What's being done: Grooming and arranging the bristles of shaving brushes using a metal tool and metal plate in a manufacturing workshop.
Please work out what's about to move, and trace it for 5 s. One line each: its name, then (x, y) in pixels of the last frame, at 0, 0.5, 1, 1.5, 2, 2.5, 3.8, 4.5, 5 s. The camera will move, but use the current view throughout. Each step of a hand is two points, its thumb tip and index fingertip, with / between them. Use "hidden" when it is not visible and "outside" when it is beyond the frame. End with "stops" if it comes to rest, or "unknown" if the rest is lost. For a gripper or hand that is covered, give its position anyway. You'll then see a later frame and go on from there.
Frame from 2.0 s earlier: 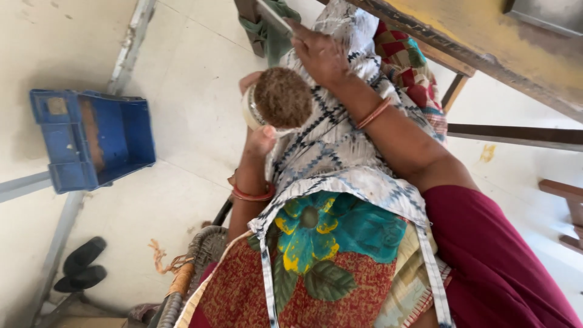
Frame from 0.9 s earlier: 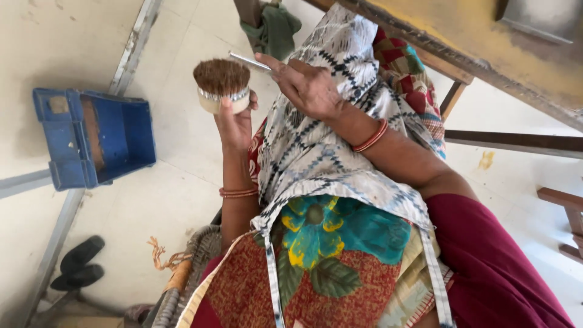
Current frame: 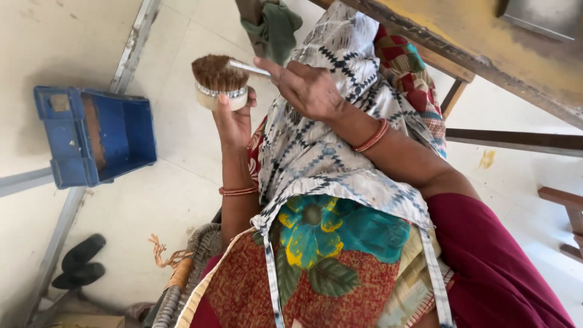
metal comb: (250, 69) (237, 79) (253, 44) (241, 85) (241, 68) (238, 96) (256, 68) (259, 36) (245, 85)
brown bristle bundle in cream holder: (220, 82) (229, 93) (241, 94) (227, 88) (234, 89) (224, 87) (220, 85) (256, 94) (228, 85)
left hand: (227, 100)/(228, 78) (228, 106)/(236, 88) (243, 113)/(227, 80) (231, 100)/(214, 77) (238, 101)/(231, 79) (220, 99)/(228, 80) (227, 100)/(230, 81) (252, 118)/(249, 77) (228, 101)/(239, 86)
right hand: (275, 82)/(261, 58) (260, 89)/(247, 67) (274, 62)/(269, 39) (264, 94)/(248, 69) (265, 80)/(250, 52) (265, 92)/(250, 71) (278, 83)/(269, 60) (278, 55)/(273, 30) (266, 94)/(253, 71)

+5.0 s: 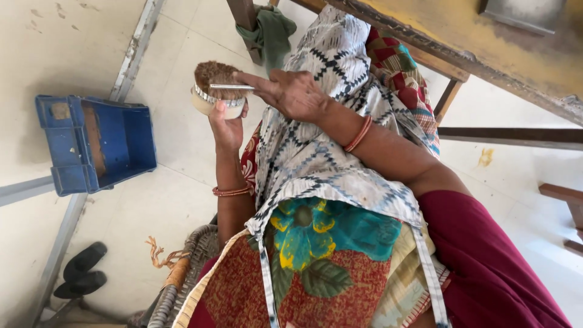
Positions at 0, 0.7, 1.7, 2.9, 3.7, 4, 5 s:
metal comb: (233, 87) (250, 58) (242, 92) (235, 90) (256, 81) (241, 88) (240, 85)
right hand: (256, 95)/(239, 74) (269, 77)/(260, 49) (267, 94)/(255, 70) (256, 100)/(261, 89) (275, 82)/(279, 75) (260, 98)/(267, 91) (262, 97)/(270, 87)

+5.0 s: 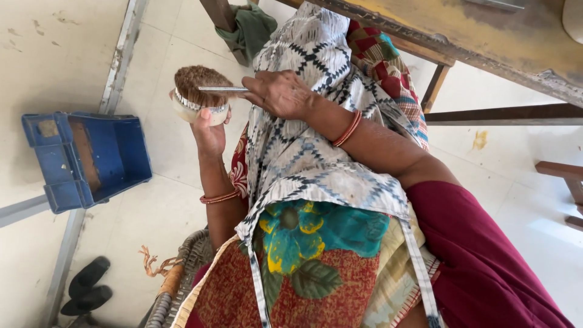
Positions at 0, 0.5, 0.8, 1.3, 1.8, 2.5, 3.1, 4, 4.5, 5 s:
metal comb: (224, 89) (235, 60) (228, 101) (264, 42) (275, 43) (292, 43) (290, 42) (243, 24) (234, 23) (237, 43)
brown bristle bundle in cream holder: (201, 95) (205, 101) (210, 99) (284, 121) outside outside outside outside stops
left hand: (205, 111)/(209, 92) (209, 115)/(218, 87) (212, 111)/(214, 92) (264, 141)/(257, 90) (433, 34)/outside outside outside (212, 30)/(217, 25) (178, 72)/(139, 62) outside
right hand: (247, 98)/(254, 88) (256, 71)/(261, 73) (251, 103)/(260, 92) (271, 68)/(277, 76) (281, 77)/(274, 66) (294, 48)/(287, 55) (290, 45)/(289, 65) (267, 37)/(266, 57) (247, 40)/(256, 55) (244, 54)/(249, 67)

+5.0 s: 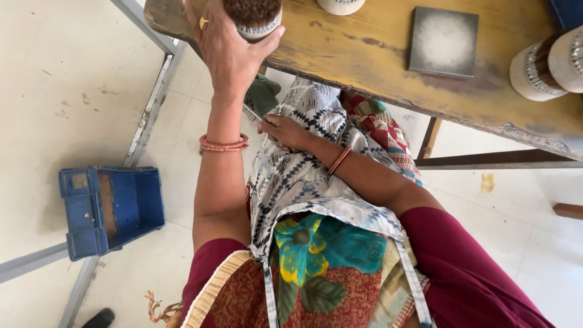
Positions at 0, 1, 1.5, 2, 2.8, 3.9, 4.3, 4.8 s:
metal comb: (252, 115) (230, 136) (227, 130) (236, 115) (244, 85) (252, 94) (237, 138) (232, 127)
brown bristle bundle in cream holder: (254, 16) (218, 132) (221, 137) (211, 131) (254, 141) (240, 136) (219, 138) (219, 138)
left hand: (284, 38)/outside (222, 141)/(217, 126) (224, 145)/(224, 129) (222, 144)/(221, 127) (243, 161)/(229, 124) (243, 160)/(240, 124) (222, 149)/(209, 127) (225, 150)/(206, 130)
right hand: (258, 124)/(262, 134) (261, 134)/(244, 120) (250, 136)/(236, 118) (261, 126)/(251, 109) (269, 104)/(261, 86) (270, 106)/(266, 87) (256, 142)/(242, 122) (250, 136)/(239, 116)

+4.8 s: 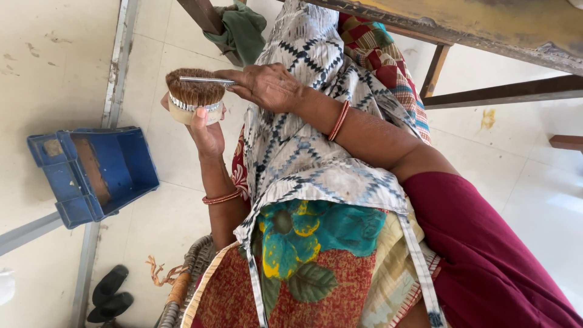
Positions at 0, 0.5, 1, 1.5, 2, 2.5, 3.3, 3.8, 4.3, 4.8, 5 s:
metal comb: (208, 80) (221, 85) (209, 79) (231, 17) (213, 92) (228, 35) (227, 27) (218, 90) (229, 48) (210, 81) (230, 39)
brown bristle bundle in cream holder: (196, 96) (193, 90) (200, 97) (228, 109) (193, 96) (237, 94) (241, 104) (198, 96) (199, 91) (196, 95) (251, 117)
left hand: (203, 110)/(178, 87) (199, 109)/(200, 86) (208, 107)/(180, 91) (209, 123)/(205, 87) (195, 111)/(198, 87) (236, 128)/(213, 84) (240, 133)/(218, 89) (203, 108)/(180, 84) (206, 106)/(189, 82) (204, 106)/(180, 84) (231, 135)/(215, 89)
right hand: (231, 90)/(214, 66) (245, 85)/(231, 58) (231, 91)/(219, 70) (237, 55)/(242, 45) (236, 97)/(246, 86) (260, 51)/(256, 46) (251, 53)/(261, 55) (240, 97)/(248, 86) (250, 65)/(257, 67) (232, 90)/(236, 78) (241, 66)/(247, 62)

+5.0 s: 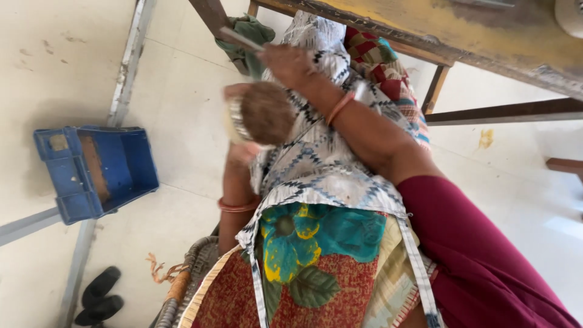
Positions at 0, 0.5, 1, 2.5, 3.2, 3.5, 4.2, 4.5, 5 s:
metal comb: (242, 40) (225, 92) (255, 35) (286, 75) (282, 65) (272, 62) (247, 54) (255, 39) (259, 42)
brown bristle bundle in cream holder: (261, 115) (207, 90) (274, 119) outside outside outside outside outside outside
left hand: (240, 131)/(227, 85) (208, 105)/(212, 83) (248, 135)/(233, 88) (419, 30)/outside (457, 29)/outside outside (234, 49)/(233, 37) (190, 65)/(166, 51) outside
right hand: (251, 66)/(257, 64) (249, 99)/(257, 86) (269, 64)/(271, 64) (285, 86)/(281, 75) (284, 71)/(281, 69) (260, 89)/(258, 77) (270, 56)/(273, 84) (277, 47)/(277, 79) (275, 58)/(282, 74)

